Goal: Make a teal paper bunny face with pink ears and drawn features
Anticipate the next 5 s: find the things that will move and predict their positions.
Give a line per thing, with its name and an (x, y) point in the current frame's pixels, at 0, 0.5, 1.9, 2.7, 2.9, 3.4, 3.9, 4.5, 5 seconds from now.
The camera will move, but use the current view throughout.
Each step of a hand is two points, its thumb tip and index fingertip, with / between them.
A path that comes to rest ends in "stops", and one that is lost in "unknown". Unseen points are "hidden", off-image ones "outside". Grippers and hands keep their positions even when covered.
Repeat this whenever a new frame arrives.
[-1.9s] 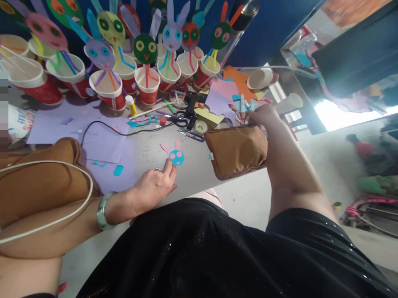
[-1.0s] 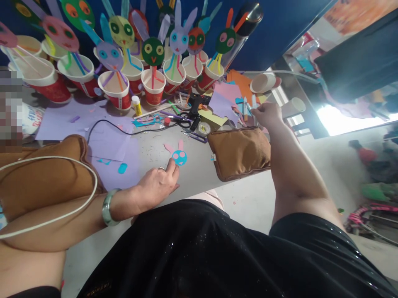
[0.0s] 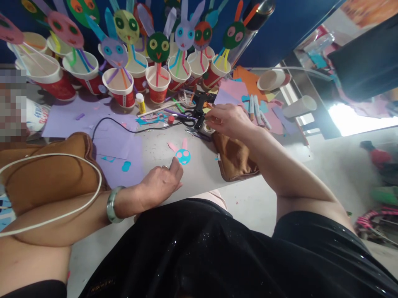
black ballpoint pen: (186, 118) (188, 117) (209, 152) (200, 155) stops
right hand: (209, 120)/(206, 120) (200, 122)/(196, 124) (194, 155)/(194, 153) (187, 157)/(189, 157) stops

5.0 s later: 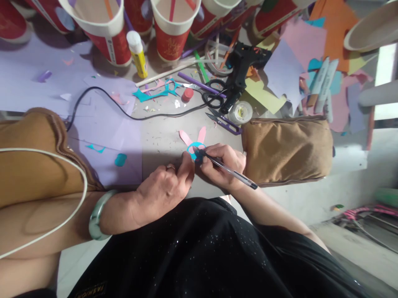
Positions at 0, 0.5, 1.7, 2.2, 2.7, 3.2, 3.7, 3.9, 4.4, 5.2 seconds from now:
black ballpoint pen: (227, 169) (228, 169) (236, 166) (237, 166) (238, 165) (238, 165) (240, 166) (238, 167) (240, 167) (249, 169)
right hand: (203, 157)/(208, 158) (204, 157)/(208, 159) (211, 155)/(214, 156) (212, 154)/(215, 156) (213, 154)/(217, 156) (214, 153)/(218, 155) (215, 154)/(220, 156) (214, 154)/(219, 157) (215, 154)/(219, 157) (223, 154)/(228, 156)

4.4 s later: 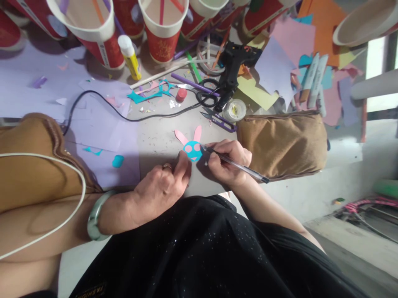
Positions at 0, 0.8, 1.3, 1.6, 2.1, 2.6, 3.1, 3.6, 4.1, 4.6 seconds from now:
black ballpoint pen: (235, 163) (243, 165) (242, 163) (240, 164) (239, 164) (239, 164) (239, 165) (236, 167) (221, 165) (220, 164)
right hand: (210, 152)/(214, 154) (218, 152)/(223, 153) (216, 151)/(222, 151) (217, 150)/(222, 151) (216, 153)/(220, 153) (214, 153)/(220, 155) (214, 154)/(219, 156) (212, 156)/(216, 158) (200, 156)/(202, 156) (198, 154)/(201, 155)

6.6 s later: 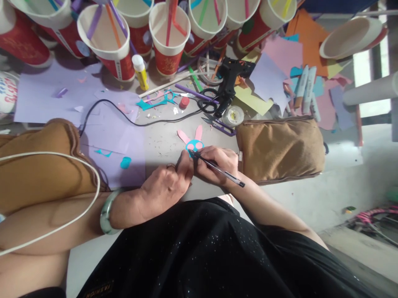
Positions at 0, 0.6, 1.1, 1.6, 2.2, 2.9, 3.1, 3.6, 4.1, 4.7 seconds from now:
right hand: (200, 158)/(204, 162) (201, 158)/(204, 162) (200, 158)/(204, 162) (199, 158)/(203, 163) (201, 157)/(206, 163) (205, 158)/(209, 163) (208, 158)/(212, 161) stops

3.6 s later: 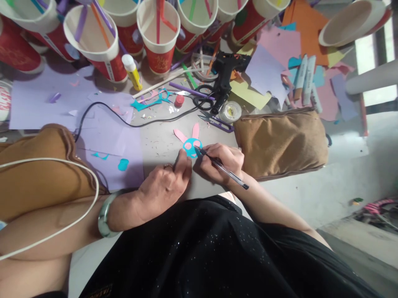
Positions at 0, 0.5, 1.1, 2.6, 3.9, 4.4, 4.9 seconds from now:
black ballpoint pen: (222, 167) (221, 167) (222, 168) (218, 164) (232, 162) stops
right hand: (204, 155)/(209, 161) (205, 155)/(208, 161) (206, 154)/(210, 160) (200, 156)/(204, 158) (211, 152)/(215, 156) stops

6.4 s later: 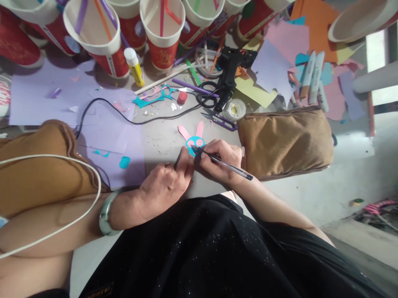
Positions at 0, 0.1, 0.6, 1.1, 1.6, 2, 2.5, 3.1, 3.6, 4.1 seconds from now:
black ballpoint pen: (222, 162) (222, 162) (222, 162) (246, 154) (227, 139) (224, 143) stops
left hand: (182, 176)/(192, 154) (181, 176)/(192, 155) (180, 175)/(191, 154) (188, 175)/(185, 152) (187, 173)/(182, 146) (187, 172)/(183, 146) stops
right hand: (203, 153)/(207, 156) (204, 153)/(207, 155) (204, 153)/(209, 155) (221, 142)/(227, 143) (208, 134)/(211, 136) (205, 137)/(209, 140) stops

